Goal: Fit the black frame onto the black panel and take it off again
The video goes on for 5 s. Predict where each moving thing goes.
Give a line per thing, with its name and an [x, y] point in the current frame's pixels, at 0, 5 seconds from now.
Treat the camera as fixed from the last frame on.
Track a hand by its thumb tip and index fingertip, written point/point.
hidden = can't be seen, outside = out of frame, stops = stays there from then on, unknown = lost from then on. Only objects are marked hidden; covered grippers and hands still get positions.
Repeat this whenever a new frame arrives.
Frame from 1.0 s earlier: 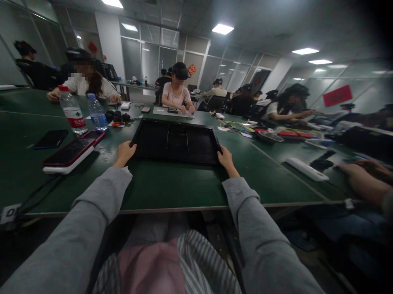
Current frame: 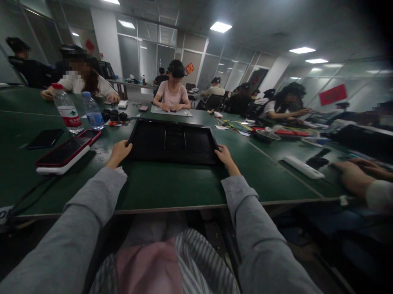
black monitor back panel: [174, 142] [255, 148]
left hand: [131, 145]/[130, 143] [148, 158]/[140, 153]
right hand: [214, 150]/[215, 145] [223, 143]/[233, 128]

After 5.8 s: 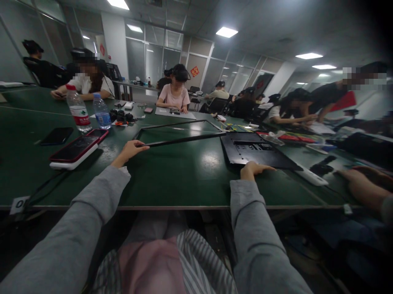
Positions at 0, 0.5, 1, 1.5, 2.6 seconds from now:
black rectangular bezel frame: [181, 132] [181, 123] [183, 130] [180, 139] [178, 143]
black monitor back panel: [234, 146] [221, 142] [179, 141] stops
left hand: [150, 148]/[145, 146] [149, 144]/[143, 142] [151, 148]/[146, 145] [150, 151]/[146, 146] [143, 144]/[140, 138]

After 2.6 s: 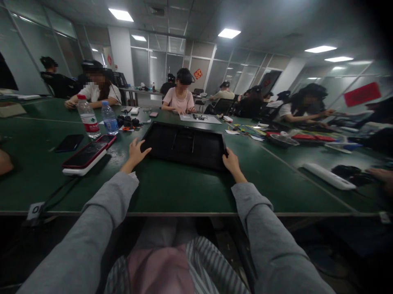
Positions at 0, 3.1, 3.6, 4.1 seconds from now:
black rectangular bezel frame: [185, 146] hidden hidden [273, 136]
black monitor back panel: [185, 147] hidden hidden [269, 154]
left hand: [150, 148]/[147, 142] [139, 148]/[138, 148] stops

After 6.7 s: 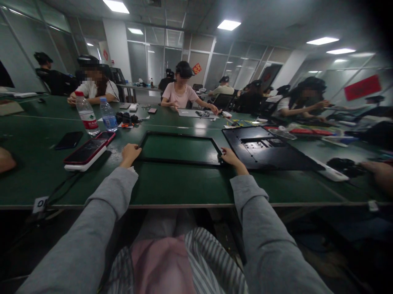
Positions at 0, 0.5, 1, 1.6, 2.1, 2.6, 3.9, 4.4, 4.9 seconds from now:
black rectangular bezel frame: [181, 148] [181, 147] [182, 147] [183, 144] [183, 133] [186, 127] [183, 140] [180, 142] [180, 142]
black monitor back panel: [266, 149] [266, 149] [266, 149] [265, 148] [243, 143] [225, 140] [183, 141] [180, 143] [180, 143]
left hand: [142, 149]/[140, 147] [143, 146]/[141, 145] [161, 160]/[154, 156] [156, 155]/[152, 153] [154, 147]/[150, 147] [154, 144]/[149, 143] [156, 149]/[153, 148] [141, 145]/[141, 143] [142, 143]/[140, 144]
right hand: [221, 156]/[219, 148] [220, 155]/[219, 147] [256, 136]/[243, 136] [272, 154]/[287, 148] unknown

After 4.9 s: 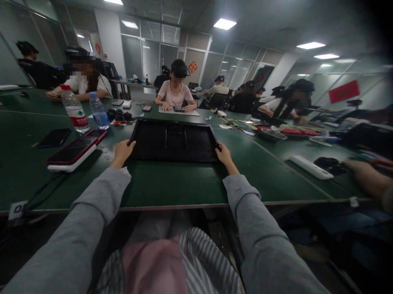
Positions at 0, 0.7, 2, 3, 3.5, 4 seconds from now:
black rectangular bezel frame: [175, 140] [175, 140] [223, 139] [254, 123] [192, 119] [175, 136]
black monitor back panel: [175, 141] [175, 141] [223, 139] [248, 143] stops
left hand: [135, 141]/[133, 142] [133, 142]/[132, 138] [128, 137]/[129, 130] [136, 140]/[133, 141] [136, 137]/[128, 132] [132, 140]/[131, 141]

